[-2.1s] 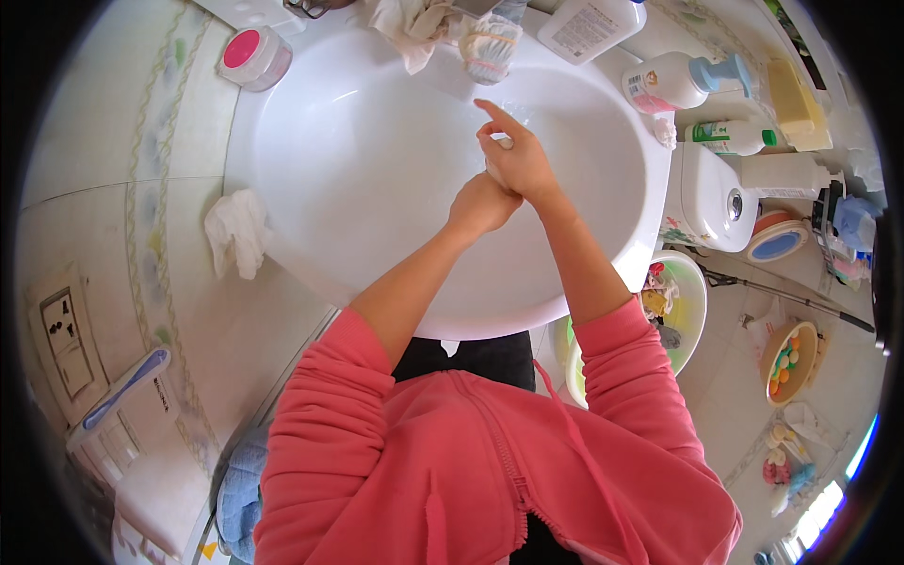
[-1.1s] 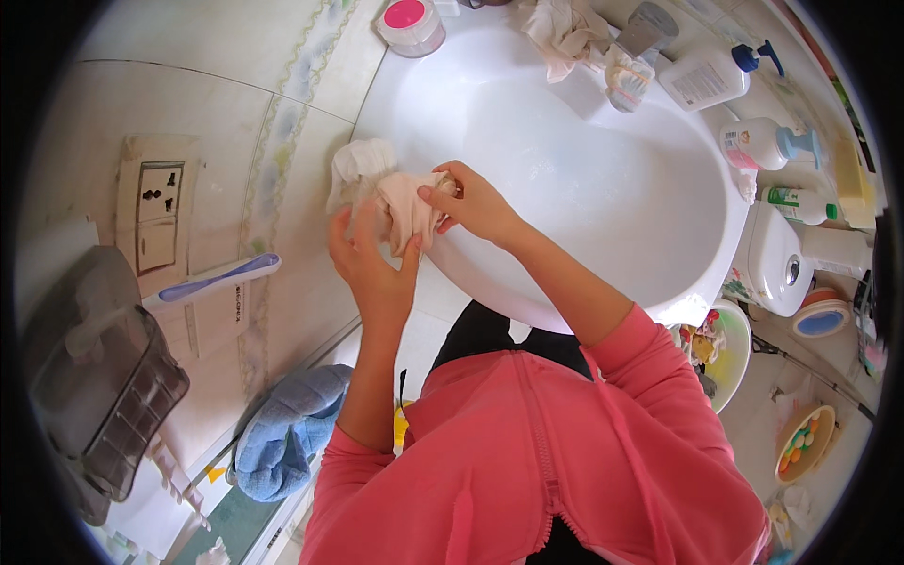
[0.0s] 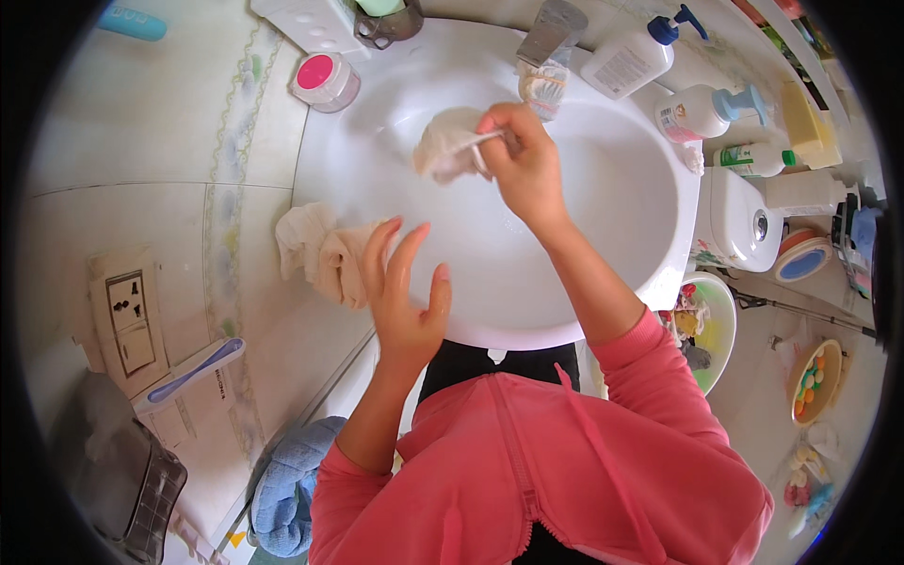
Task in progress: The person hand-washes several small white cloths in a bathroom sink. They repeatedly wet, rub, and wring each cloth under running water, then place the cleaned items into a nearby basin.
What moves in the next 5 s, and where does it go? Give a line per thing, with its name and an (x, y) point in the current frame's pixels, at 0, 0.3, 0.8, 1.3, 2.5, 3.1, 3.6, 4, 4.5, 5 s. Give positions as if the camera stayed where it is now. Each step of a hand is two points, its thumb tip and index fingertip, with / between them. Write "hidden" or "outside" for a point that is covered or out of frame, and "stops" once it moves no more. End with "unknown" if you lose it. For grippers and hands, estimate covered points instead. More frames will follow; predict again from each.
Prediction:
off-white cloth with straps: (452, 145) (513, 205) (527, 201) (507, 182) (504, 194) (499, 196) (504, 181) (511, 176) (504, 170) (500, 174)
left hand: (440, 273)/(424, 226) (469, 172)/(504, 172) (521, 175)/(531, 179) (501, 197)/(492, 165) (478, 199)/(463, 166) (483, 164)/(501, 165) (474, 188)/(459, 162) (462, 160)/(481, 155) (479, 175)/(469, 154) (474, 151)/(495, 160)
right hand: (483, 140)/(482, 130) (549, 186)/(537, 175) (523, 174)/(533, 177) (520, 208)/(517, 171) (519, 211)/(509, 176) (485, 177)/(491, 174) (525, 185)/(528, 160) (446, 210)/(451, 200) (523, 191)/(527, 168) (456, 228)/(454, 215)

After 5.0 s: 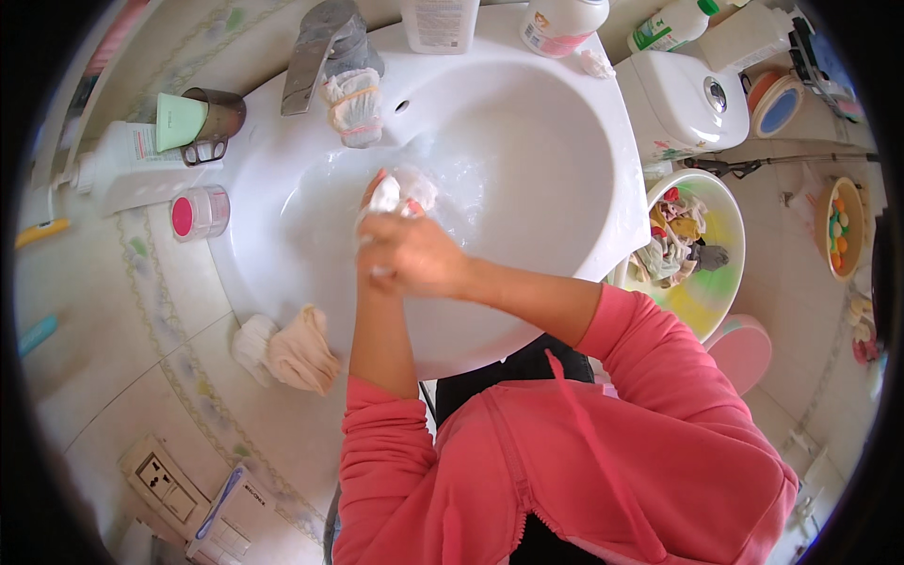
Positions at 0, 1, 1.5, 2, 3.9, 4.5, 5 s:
off-white cloth with straps: (395, 198) (387, 220) (422, 201) (417, 193) (412, 211) (394, 226) (425, 183)
left hand: (371, 181)/(399, 175) (369, 181)/(408, 175) (398, 180)/(406, 179) (398, 179)/(404, 180) (406, 230)/(385, 195) (417, 204)/(411, 188) (398, 200)/(377, 187)
right hand: (382, 271)/(371, 262) (391, 230)/(373, 217) (429, 165)/(432, 147) (430, 193)/(418, 175) (445, 213)/(412, 199) (385, 227)/(386, 208) (459, 191)/(439, 164)

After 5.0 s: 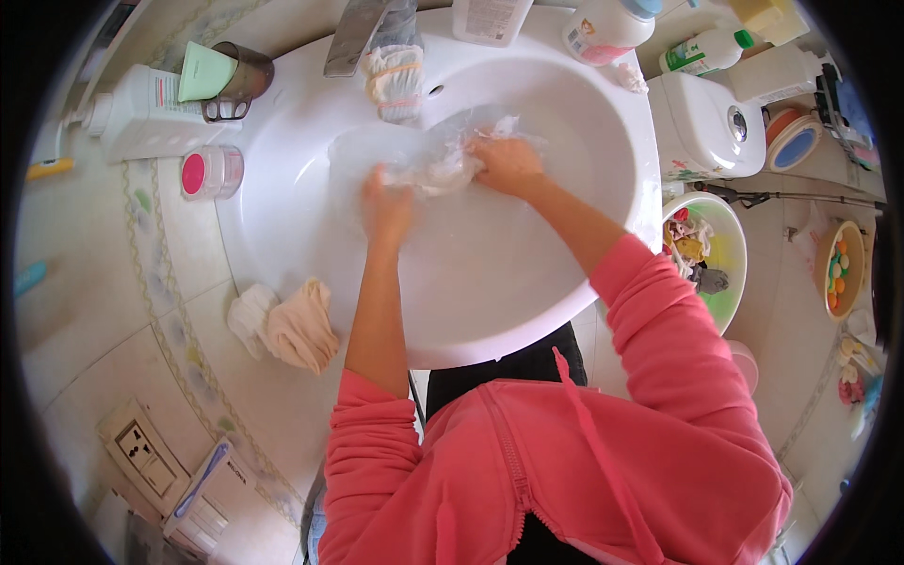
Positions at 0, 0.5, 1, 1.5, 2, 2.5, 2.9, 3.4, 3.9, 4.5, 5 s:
off-white cloth with straps: (445, 169) (401, 221) (424, 176) (414, 177) (430, 164) (414, 177) (442, 190) (435, 169) (439, 211) (441, 178) (447, 190)
left hand: (416, 183)/(396, 167) (408, 165)/(424, 151) (422, 185)/(391, 169) (399, 164)/(419, 155) (415, 183)/(397, 171) (392, 162)/(416, 153) (417, 165)/(432, 163) (403, 175)/(393, 172) (424, 162)/(437, 155) (410, 163)/(409, 162) (430, 162)/(446, 163)
right hand: (477, 182)/(461, 153) (397, 220)/(396, 205) (460, 191)/(452, 161) (384, 230)/(383, 215) (473, 154)/(471, 128) (398, 244)/(382, 228) (462, 157)/(463, 148) (458, 168)/(452, 151) (426, 175)/(433, 170) (454, 181)/(455, 151) (442, 157)/(453, 154)

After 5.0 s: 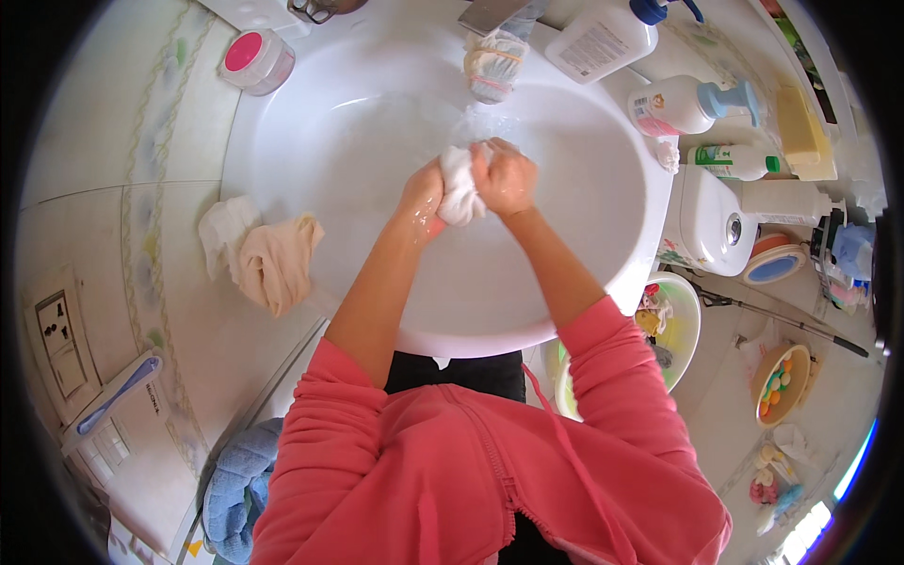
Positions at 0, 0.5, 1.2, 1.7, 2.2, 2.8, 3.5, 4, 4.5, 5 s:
off-white cloth with straps: (460, 185) (455, 175) (465, 180) (449, 183) (468, 190) (447, 176) (441, 155) (493, 172) (520, 168) (483, 183)
left hand: (457, 152)/(468, 160) (436, 167)/(424, 150) (442, 160)/(446, 156) (433, 142)/(433, 152) (461, 147)/(466, 151) (439, 137)/(437, 151) (414, 164)/(401, 144) (479, 195)/(470, 163) (464, 119)/(481, 132) (502, 181)/(512, 188)
right hand: (470, 152)/(479, 154) (480, 189)/(478, 160) (497, 155)/(499, 146) (453, 185)/(446, 167) (483, 155)/(489, 145) (458, 180)/(451, 156) (492, 182)/(498, 153) (511, 191)/(504, 150) (519, 159)/(499, 143) (494, 205)/(484, 147)

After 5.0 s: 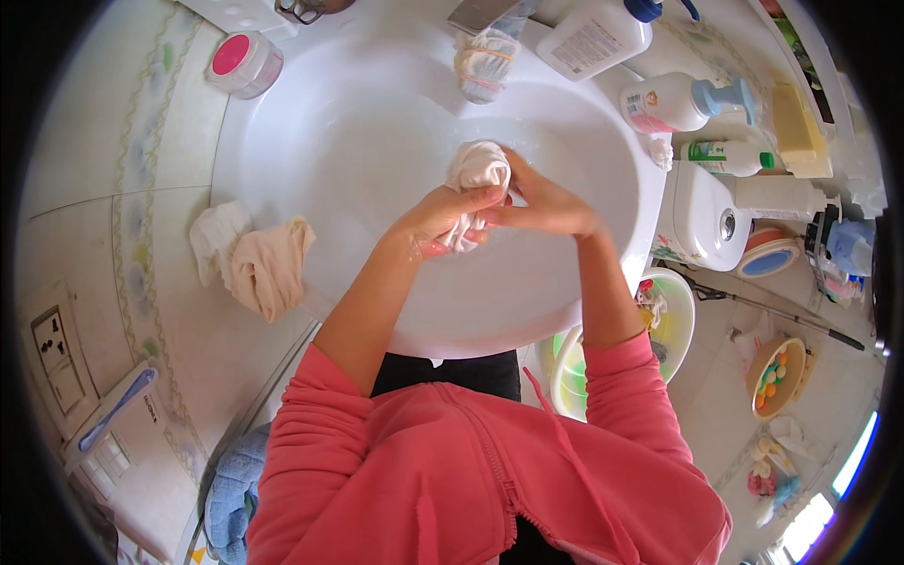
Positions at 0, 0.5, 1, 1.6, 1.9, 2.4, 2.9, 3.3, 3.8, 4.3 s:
off-white cloth with straps: (476, 184) (510, 194) (476, 177) (416, 207) (443, 227) (476, 207) (508, 188) (424, 230) (423, 231) (409, 162)
chrome faucet lever: (479, 16) (479, 16) (479, 16) (479, 16) (479, 16) (479, 16) (479, 16) (479, 16) outside outside
left hand: (496, 182)/(506, 188) (533, 225)/(524, 217) (500, 210)/(487, 202) (453, 227)/(440, 232) (482, 252)/(462, 255) (463, 198)/(460, 198) (479, 179)/(490, 171) (405, 251)/(395, 225) (414, 255)/(396, 224) (429, 143)/(434, 147)
right hand: (488, 206)/(477, 146) (488, 180)/(499, 172) (479, 161)/(472, 140) (466, 175)/(465, 173) (478, 217)/(440, 196) (494, 193)/(497, 190) (479, 221)/(489, 219) (528, 98)/(495, 119) outside/(492, 11) (460, 92)/(450, 107)

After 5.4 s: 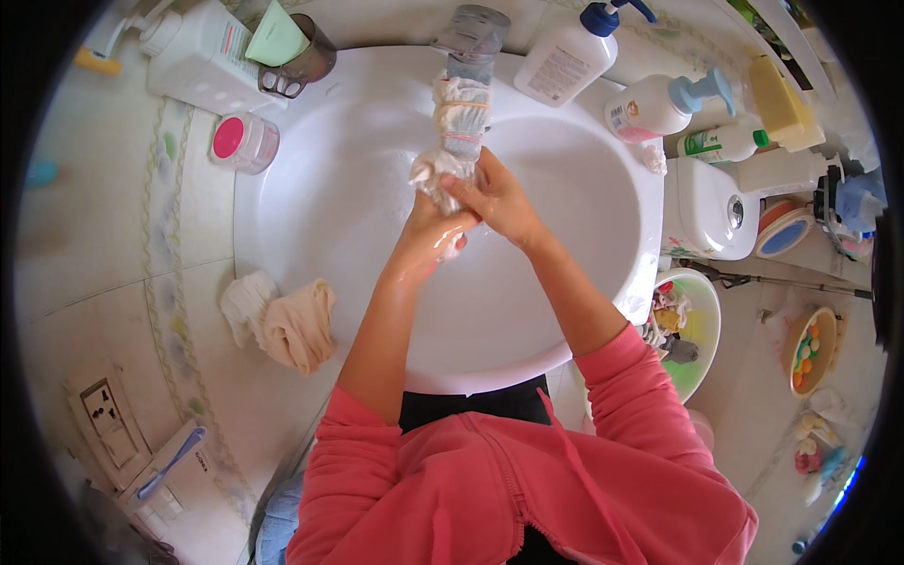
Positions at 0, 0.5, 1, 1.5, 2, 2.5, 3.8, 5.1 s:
off-white cloth with straps: (444, 186) (464, 197) (405, 221) (419, 219) (405, 245) (410, 256) (471, 175) (479, 170)
left hand: (471, 208)/(466, 179) (442, 163)/(461, 163) (376, 202)/(398, 193) (390, 198)/(412, 189) (374, 225)/(391, 216) (379, 238)/(397, 229) (450, 158)/(458, 158) (453, 151)/(463, 150)
right hand: (447, 181)/(453, 150) (481, 161)/(476, 151) (473, 178)/(448, 163) (479, 178)/(458, 160) (455, 212)/(463, 193) (455, 202)/(461, 197) (446, 167)/(463, 172) (449, 166)/(456, 154)

